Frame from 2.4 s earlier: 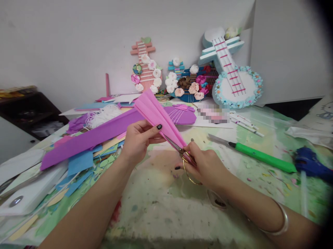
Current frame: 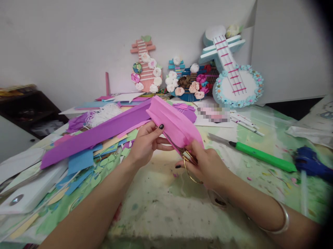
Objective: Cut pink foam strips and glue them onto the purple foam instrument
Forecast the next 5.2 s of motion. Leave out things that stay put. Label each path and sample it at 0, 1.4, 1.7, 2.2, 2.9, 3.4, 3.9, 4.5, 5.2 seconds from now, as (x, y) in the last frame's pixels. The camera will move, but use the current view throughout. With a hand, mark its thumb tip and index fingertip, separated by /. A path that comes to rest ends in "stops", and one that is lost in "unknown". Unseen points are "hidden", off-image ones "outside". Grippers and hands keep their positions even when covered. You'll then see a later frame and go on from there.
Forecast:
pink foam sheet: (173, 124) (174, 127) (174, 128) (174, 127) (176, 128) (178, 129) (180, 129) stops
left hand: (168, 126)/(167, 126) (160, 123)/(152, 120) (157, 121)/(152, 121) (158, 123)/(153, 121) (160, 124)/(155, 123) (161, 125)/(157, 125) (164, 125)/(160, 127) (163, 122)/(161, 128) (159, 129)/(160, 128)

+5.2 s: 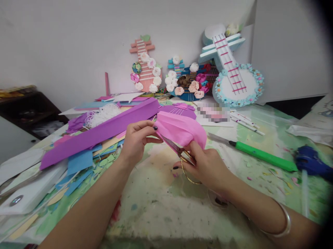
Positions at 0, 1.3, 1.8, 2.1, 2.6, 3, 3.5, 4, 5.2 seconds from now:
gold-handled scissors: (182, 152) (183, 152) (181, 151) (180, 149) (179, 146) (182, 146) (181, 147) (180, 146) (203, 129)
pink foam sheet: (181, 129) (183, 128) (182, 125) (179, 121) (176, 115) (173, 112) (171, 111) (173, 112) (173, 121)
narrow pink foam strip: hidden hidden hidden hidden (174, 145) (192, 166) (192, 169) (195, 174) (183, 143)
left hand: (158, 129)/(159, 128) (161, 126)/(160, 124) (161, 125)/(161, 123) (160, 124)/(163, 122) (163, 126)/(163, 118) (165, 127)/(151, 121) (164, 128)/(155, 121) (163, 128)/(154, 120) (155, 122)/(149, 109)
right hand: (175, 162)/(185, 150) (177, 162)/(187, 154) (174, 161)/(185, 153) (175, 157)/(181, 150) (173, 157)/(183, 150) (174, 158)/(184, 149) (174, 158)/(184, 150) (172, 157)/(183, 150) (195, 134)/(203, 130)

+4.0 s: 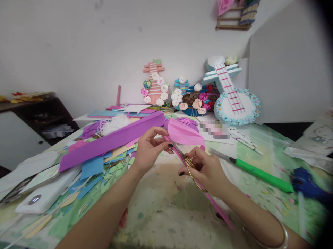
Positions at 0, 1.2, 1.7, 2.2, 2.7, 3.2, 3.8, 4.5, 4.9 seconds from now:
gold-handled scissors: (187, 160) (206, 147) (192, 157) (189, 161) (192, 161) (193, 161) (198, 158) (190, 161) (190, 162)
pink foam sheet: (185, 133) (183, 139) (173, 155) stops
narrow pink foam strip: (200, 185) (189, 158) (192, 176) (192, 179) (184, 162) (172, 148) (164, 136) (157, 133) (157, 132)
left hand: (174, 144)/(166, 136) (166, 137)/(161, 125) (165, 137)/(160, 128) (170, 140)/(166, 131) (170, 140)/(169, 137) (162, 133)/(160, 130) (176, 143)/(174, 143) (167, 135)/(163, 136) (167, 135)/(163, 136)
right hand: (179, 169)/(189, 163) (199, 150)/(206, 147) (190, 162)/(193, 157) (185, 172)/(187, 161) (190, 169)/(189, 159) (190, 168)/(191, 158) (192, 164)/(193, 154) (182, 171)/(187, 165) (182, 172)/(187, 164)

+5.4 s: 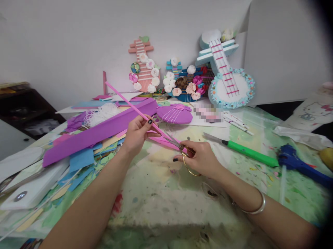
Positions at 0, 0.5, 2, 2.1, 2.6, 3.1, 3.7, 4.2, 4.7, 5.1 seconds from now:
right hand: (175, 156)/(180, 150) (175, 156)/(180, 147) (174, 158)/(181, 154) (173, 158)/(182, 156) (175, 156)/(180, 151) (174, 157)/(183, 155) (174, 158)/(186, 157) (174, 158)/(186, 156) (174, 158)/(182, 154) (174, 157)/(185, 158)

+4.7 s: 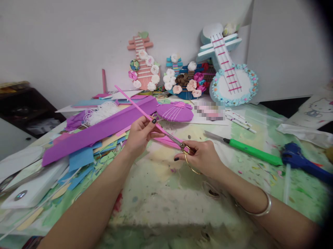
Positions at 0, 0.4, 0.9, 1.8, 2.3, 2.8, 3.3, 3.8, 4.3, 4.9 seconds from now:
left hand: (160, 121)/(157, 122) (159, 121)/(157, 122) (160, 121)/(157, 121) (163, 123)/(160, 124) (164, 124)/(161, 125) (169, 130)/(164, 126) (169, 132)/(165, 126) (169, 132)/(164, 125) (168, 130)/(162, 124) (168, 131)/(164, 127)
right hand: (174, 157)/(183, 153) (174, 156)/(186, 157) (175, 154)/(185, 154) (174, 154)/(185, 154) (174, 153)/(186, 155) (174, 154)/(189, 156) (183, 154)/(181, 154) (177, 155)/(178, 149) (185, 154)/(181, 152) (184, 152)/(179, 149)

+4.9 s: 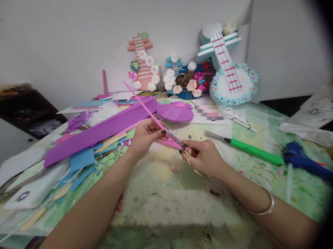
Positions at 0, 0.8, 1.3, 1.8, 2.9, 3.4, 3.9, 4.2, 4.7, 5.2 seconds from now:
gold-handled scissors: (185, 147) (184, 148) (184, 148) (185, 148) (184, 148) (184, 150) (185, 151) (180, 147) (179, 146) (178, 145)
narrow pink foam strip: (153, 116) (156, 118) (158, 119) (158, 119) (160, 121) (158, 120) (161, 122) (157, 119) (156, 117) (157, 115)
left hand: (168, 132)/(164, 127) (173, 137)/(173, 131) (174, 138)/(174, 132) (176, 140)/(175, 133) (179, 142)/(178, 135) (179, 143)/(178, 136) (177, 141)/(176, 133) (173, 137)/(173, 131) stops
right hand: (184, 152)/(180, 149) (175, 156)/(180, 150) (175, 156)/(180, 147) (174, 156)/(182, 151) (174, 156)/(181, 148) (180, 156)/(177, 138) (180, 158)/(176, 140) (182, 153)/(174, 148) (182, 151)/(176, 141) (180, 151)/(174, 141)

